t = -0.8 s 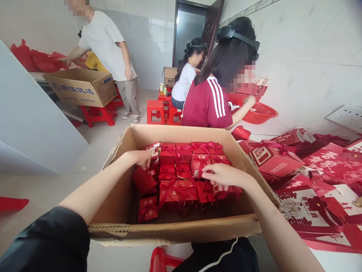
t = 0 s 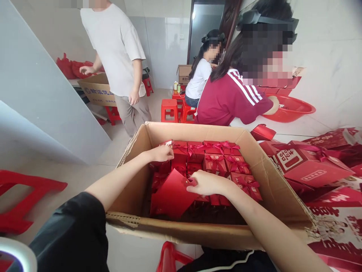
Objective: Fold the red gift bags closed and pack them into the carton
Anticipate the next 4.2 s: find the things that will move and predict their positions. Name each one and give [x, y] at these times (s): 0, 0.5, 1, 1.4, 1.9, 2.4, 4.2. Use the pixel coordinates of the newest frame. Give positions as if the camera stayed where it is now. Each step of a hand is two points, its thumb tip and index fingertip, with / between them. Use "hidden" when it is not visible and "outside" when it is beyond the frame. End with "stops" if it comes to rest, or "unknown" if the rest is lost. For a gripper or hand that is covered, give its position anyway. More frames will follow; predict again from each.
red gift bag: [173, 196] [182, 200] [184, 200] [181, 190] [186, 199] [188, 198] [207, 196]
red and white gift bag with gold handle: hidden hidden hidden [161, 185] [167, 185] [166, 186] [183, 190]
red and white printed gift bag: [164, 159] [164, 156] [163, 163] [166, 150] [163, 159] hidden [158, 159]
left hand: [173, 157]/[173, 160] [170, 169]/[170, 164] [166, 162]/[166, 163] [173, 168]/[176, 173] [171, 160]/[173, 152] unknown
right hand: [189, 190]/[198, 188] [193, 195]/[202, 193] [192, 193]/[198, 195] [187, 179]/[184, 180] [188, 184]/[191, 188] [189, 182]/[187, 184] [201, 172]/[198, 169]

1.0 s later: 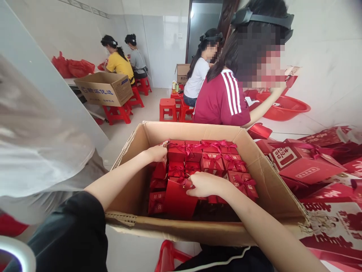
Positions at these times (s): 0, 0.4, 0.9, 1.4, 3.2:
red gift bag: [181, 199] [178, 188] [183, 197] [185, 196] [204, 194]
red and white gift bag with gold handle: hidden [158, 183] [165, 183] [164, 185] [181, 188]
red and white printed gift bag: [161, 162] [163, 149] [160, 158] hidden [156, 159]
left hand: [163, 161]/[164, 162] [171, 167]/[174, 171] [168, 159]/[171, 151] unknown
right hand: [189, 191]/[195, 193] [184, 178]/[181, 178] [185, 182]/[188, 186] [186, 181]/[184, 182] [198, 171]/[196, 168]

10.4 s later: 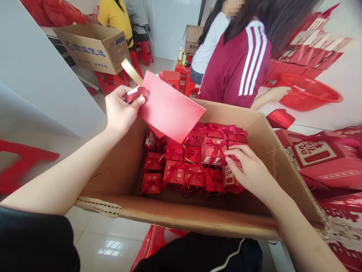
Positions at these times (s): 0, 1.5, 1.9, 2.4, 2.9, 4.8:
red gift bag: [171, 108] [163, 125] [154, 101] [159, 108] [161, 116] [157, 137]
left hand: [145, 99]/[143, 95] [140, 105]/[143, 99] [122, 90]/[119, 85] [124, 90]/[121, 85] [134, 99]/[133, 94] [141, 109]/[148, 110]
right hand: [229, 159]/[225, 157] [209, 137]/[210, 137] [191, 135]/[194, 123] [192, 146]/[192, 129] [175, 155]/[172, 141] [239, 166]/[234, 168]

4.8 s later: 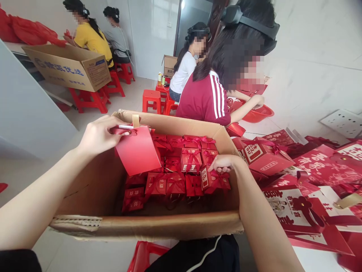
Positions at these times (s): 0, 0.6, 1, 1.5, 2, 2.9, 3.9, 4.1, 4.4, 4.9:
red gift bag: [139, 151] [146, 163] [146, 164] [145, 164] [145, 164] [147, 157] [137, 167] [137, 167] [137, 166] [139, 169]
left hand: [124, 128]/[131, 129] [136, 139]/[143, 141] [138, 141]/[146, 143] [139, 141]/[146, 144] [138, 141]/[146, 144] [131, 134]/[137, 133] [129, 140]/[139, 140] [129, 142]/[137, 142] [129, 141]/[139, 142] [133, 143]/[143, 147]
right hand: [211, 170]/[208, 172] [210, 167]/[205, 170] [212, 166]/[206, 170] [212, 166]/[205, 170] [211, 167]/[205, 170] [209, 152]/[209, 147] [166, 164]/[162, 157] [160, 170]/[158, 161] [181, 153]/[177, 153] [203, 158]/[195, 153]

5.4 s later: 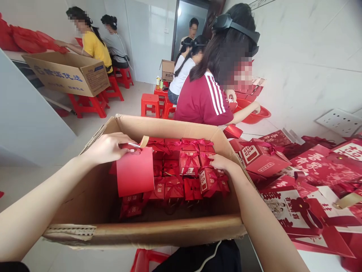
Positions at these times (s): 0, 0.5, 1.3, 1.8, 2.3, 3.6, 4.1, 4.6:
red gift bag: [135, 172] [136, 172] [173, 187] [187, 196] [177, 187] [184, 192] stops
red and white gift bag with gold handle: hidden hidden [159, 178] [164, 175] [160, 180] [159, 185] [163, 185] [162, 183]
red and white printed gift bag: hidden hidden [128, 158] [128, 158] [128, 158] [135, 161] [135, 161] hidden
left hand: [131, 147]/[138, 151] [130, 147]/[138, 150] [161, 173]/[163, 166] [155, 166]/[157, 158] [153, 175]/[154, 165] [146, 167]/[145, 164] [142, 164]/[140, 160] [164, 160]/[157, 160]
right hand: [210, 163]/[206, 160] [212, 174]/[211, 178] [176, 176]/[176, 169] [192, 183]/[191, 178] [175, 171]/[179, 170] [178, 171]/[174, 169] stops

